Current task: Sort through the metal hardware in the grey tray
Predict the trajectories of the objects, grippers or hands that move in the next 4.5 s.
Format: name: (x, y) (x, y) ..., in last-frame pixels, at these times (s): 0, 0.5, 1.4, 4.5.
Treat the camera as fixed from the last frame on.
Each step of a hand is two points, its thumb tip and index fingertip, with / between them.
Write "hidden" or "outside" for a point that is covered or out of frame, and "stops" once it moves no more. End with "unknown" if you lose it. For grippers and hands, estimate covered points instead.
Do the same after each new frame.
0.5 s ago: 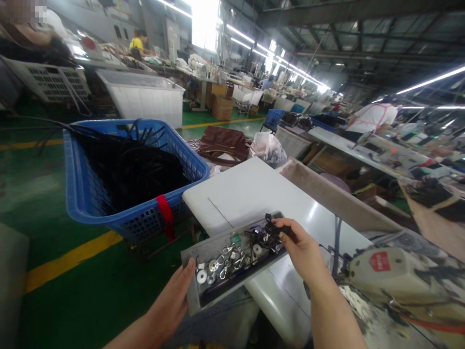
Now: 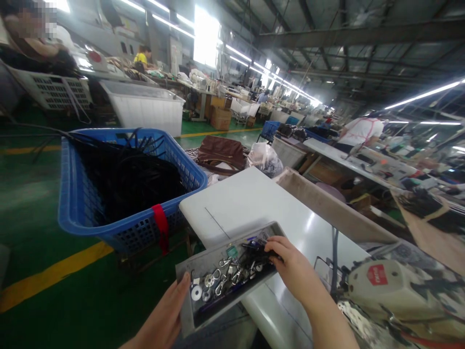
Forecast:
grey tray of metal hardware: (232, 274) (237, 271) (233, 273) (204, 271)
tangled bunch of black zipper pulls: (256, 253) (243, 259) (112, 256) (112, 256)
left hand: (188, 308)/(189, 277) (190, 269)/(210, 267) (190, 274)/(203, 273) (123, 306)/(152, 284)
right hand: (277, 256)/(263, 249) (251, 268)/(245, 271) (239, 260)/(235, 265) (167, 268)/(172, 255)

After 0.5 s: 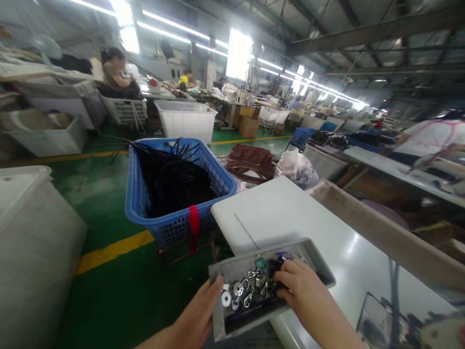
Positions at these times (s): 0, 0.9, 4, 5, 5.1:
grey tray of metal hardware: (267, 287) (262, 287) (233, 279) (177, 257) (177, 256)
small metal clasp: hidden hidden (207, 264) (105, 283) (102, 282)
tangled bunch of black zipper pulls: (278, 274) (167, 248) stops
left hand: (221, 274)/(238, 276) (221, 279)/(231, 281) (164, 295)/(185, 280) (109, 293)/(141, 276) (108, 293)/(140, 275)
right hand: (280, 287)/(274, 288) (267, 275)/(263, 280) (206, 268)/(207, 256) (102, 290)/(120, 264) (101, 289)/(119, 265)

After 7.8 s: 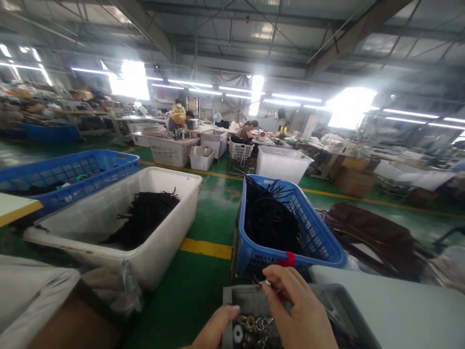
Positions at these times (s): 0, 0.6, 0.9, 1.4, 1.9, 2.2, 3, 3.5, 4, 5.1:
grey tray of metal hardware: (294, 322) (302, 327) (305, 338) (303, 343) outside outside outside outside outside outside
small metal clasp: (262, 283) (275, 313) hidden hidden hidden hidden hidden hidden hidden hidden
tangled bunch of black zipper pulls: (348, 338) (348, 338) (348, 338) (348, 338) (348, 338) (348, 338) (348, 338) (348, 338) (348, 338) outside
left hand: (236, 306)/(245, 308) (237, 290)/(251, 294) (239, 294)/(254, 298) (241, 298)/(255, 304) (244, 300)/(261, 308) (245, 301)/(260, 311) (247, 305)/(263, 314) (250, 306)/(263, 312) (248, 304)/(262, 313) (254, 317)/(256, 310)
right hand: (269, 283)/(262, 277) (286, 315)/(277, 316) (288, 314)/(275, 313) (302, 330)/(285, 331) (282, 342)/(271, 333) (295, 328)/(282, 322) outside outside outside outside/(345, 348)

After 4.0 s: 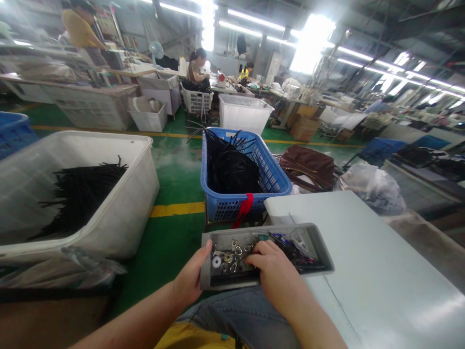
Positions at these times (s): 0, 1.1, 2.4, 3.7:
grey tray of metal hardware: (265, 256) (259, 263) (257, 266) (257, 267)
tangled bunch of black zipper pulls: (288, 251) (283, 256) (308, 255) (229, 251)
left hand: (214, 240)/(228, 241) (221, 246)/(224, 240) stops
right hand: (263, 260)/(244, 263) (290, 267)/(285, 241) (319, 244)/(316, 237) (305, 270)/(302, 256)

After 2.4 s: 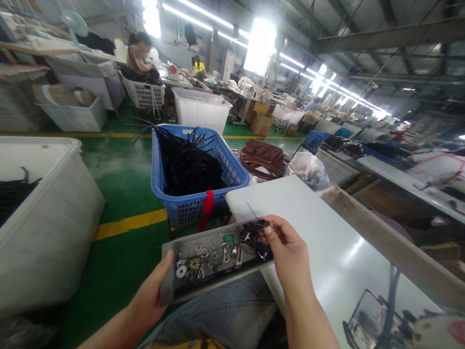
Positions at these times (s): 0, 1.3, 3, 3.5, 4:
grey tray of metal hardware: (220, 259) (221, 260) hidden (190, 256) hidden
tangled bunch of black zipper pulls: (256, 237) (189, 267) stops
right hand: (263, 225)/(263, 219) (261, 249)/(258, 238) (238, 296)/(234, 300) (237, 299)/(234, 304) (238, 299)/(233, 295)

